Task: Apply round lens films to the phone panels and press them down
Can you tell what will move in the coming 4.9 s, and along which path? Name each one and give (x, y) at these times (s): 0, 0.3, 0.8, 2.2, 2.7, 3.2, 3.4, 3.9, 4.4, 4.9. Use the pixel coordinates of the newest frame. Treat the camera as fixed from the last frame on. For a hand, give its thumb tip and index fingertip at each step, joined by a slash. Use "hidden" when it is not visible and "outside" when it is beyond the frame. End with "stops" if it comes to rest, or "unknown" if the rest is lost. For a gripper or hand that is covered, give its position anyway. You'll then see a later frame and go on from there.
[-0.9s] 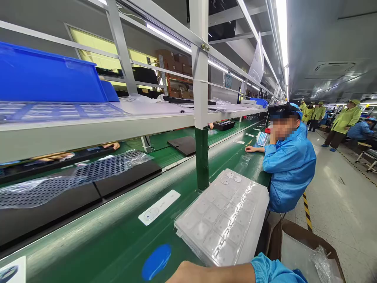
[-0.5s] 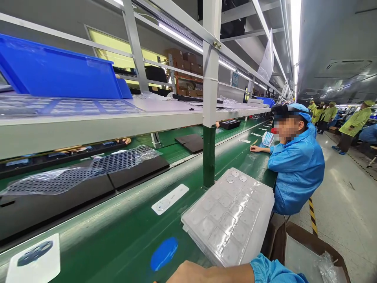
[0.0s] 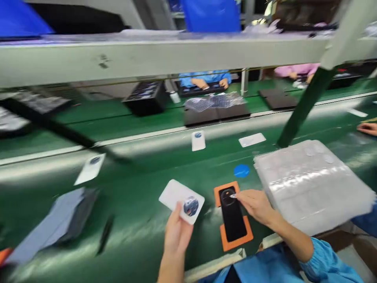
white phone back panel: hidden (179, 206) (207, 200) hidden hidden (210, 199) (217, 196) (217, 208) (240, 210) (240, 216)
round lens film: (234, 196) (225, 198) (223, 202) (223, 202) (223, 202) (223, 202) (223, 202) (223, 202) hidden hidden
right hand: (239, 200)/(232, 199) (230, 205)/(224, 204) (221, 197)/(218, 197) unknown

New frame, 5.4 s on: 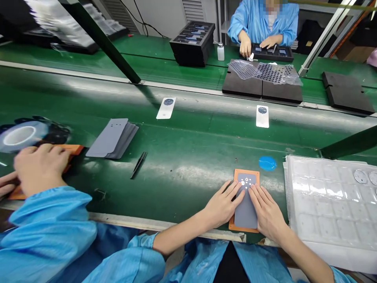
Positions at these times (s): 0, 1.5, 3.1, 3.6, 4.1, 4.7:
white phone back panel: (246, 201) (287, 143) stops
white phone back panel: (263, 116) (263, 116) hidden (205, 162) (201, 166) (237, 183)
round lens film: outside outside hidden (345, 184) (246, 184) (247, 188)
left hand: (236, 204)/(243, 192) (221, 142)/(221, 143) unknown
right hand: (258, 211)/(249, 190) (240, 146)/(244, 145) outside (341, 184)/(342, 180) (253, 195)/(244, 188) (250, 184)/(248, 182)

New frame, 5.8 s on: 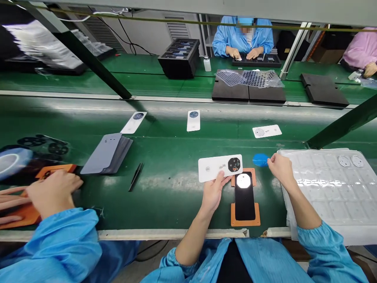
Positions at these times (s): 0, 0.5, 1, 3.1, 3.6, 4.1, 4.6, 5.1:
white phone back panel: (220, 167) (247, 193) (245, 195) (256, 124) stops
white phone back panel: (193, 120) (193, 120) (193, 120) hidden (220, 114) (213, 176) (186, 185) (201, 184)
round lens film: (344, 160) (344, 160) (344, 160) (351, 162) (318, 167) (282, 174) (242, 180) (240, 182)
left hand: (223, 170)/(224, 163) (238, 193)/(249, 185) (234, 197)/(243, 186) unknown
right hand: (272, 160)/(271, 164) (259, 191)/(250, 186) (255, 195)/(246, 183) (346, 162)/(348, 161) unknown

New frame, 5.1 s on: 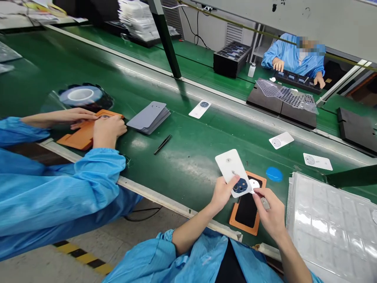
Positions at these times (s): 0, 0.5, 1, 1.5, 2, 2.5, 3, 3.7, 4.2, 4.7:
white phone back panel: (233, 173) (251, 190) (257, 199) (232, 166) (251, 185) (253, 190) (241, 173) (241, 176) (242, 177) (254, 191)
left hand: (240, 177)/(240, 180) (251, 196)/(261, 186) (254, 203)/(260, 184) (233, 168)/(237, 167) (251, 190)/(256, 183) (255, 195)/(258, 184) (238, 173)/(242, 172) (241, 177)/(245, 173) (241, 179)/(246, 176) (254, 196)/(259, 184)
right hand: (256, 195)/(253, 192) (258, 191)/(256, 192) (260, 191)/(256, 191) (283, 180)/(282, 184) (258, 185)/(255, 182) (260, 187)/(255, 186) (271, 188)/(269, 190) (251, 187)/(253, 173) (257, 194)/(257, 183) (259, 187)/(255, 186)

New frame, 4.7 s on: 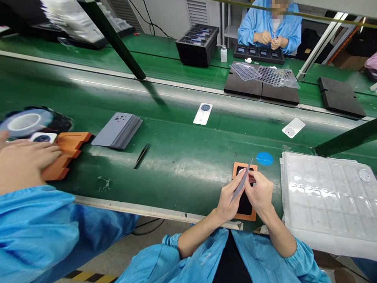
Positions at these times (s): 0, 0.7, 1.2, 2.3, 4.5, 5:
white phone back panel: (243, 180) (242, 180) (247, 188) (244, 195) (288, 126) (288, 126)
white phone back panel: (203, 113) (203, 113) (203, 113) (203, 113) (225, 154) (194, 170)
round lens film: (364, 175) (364, 175) (364, 175) (364, 175) (311, 177) (243, 179)
left hand: (242, 186)/(246, 172) (237, 182)/(245, 173) (235, 186)/(244, 180) (231, 201)/(242, 189) (222, 145)/(221, 147) (209, 168)/(208, 163)
right hand: (247, 175)/(244, 175) (273, 174)/(267, 163) (258, 188)/(248, 180) (256, 202)/(245, 187) (315, 182)/(315, 177) (244, 178)/(243, 173)

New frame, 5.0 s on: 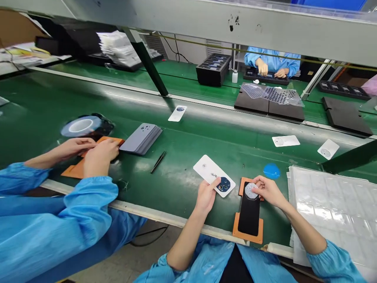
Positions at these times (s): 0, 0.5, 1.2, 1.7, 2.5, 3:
white phone back panel: (214, 175) (217, 173) (245, 182) (248, 181) (255, 203) (255, 204)
left hand: (220, 177)/(219, 173) (226, 177)/(224, 174) (247, 186)/(251, 181) (248, 185)/(249, 180) (245, 201)/(254, 197) (243, 202)/(248, 196)
right hand: (252, 189)/(251, 185) (254, 189)/(249, 185) (254, 184)/(252, 187) (256, 183)/(254, 186) (266, 205)/(256, 194) (264, 203)/(255, 194)

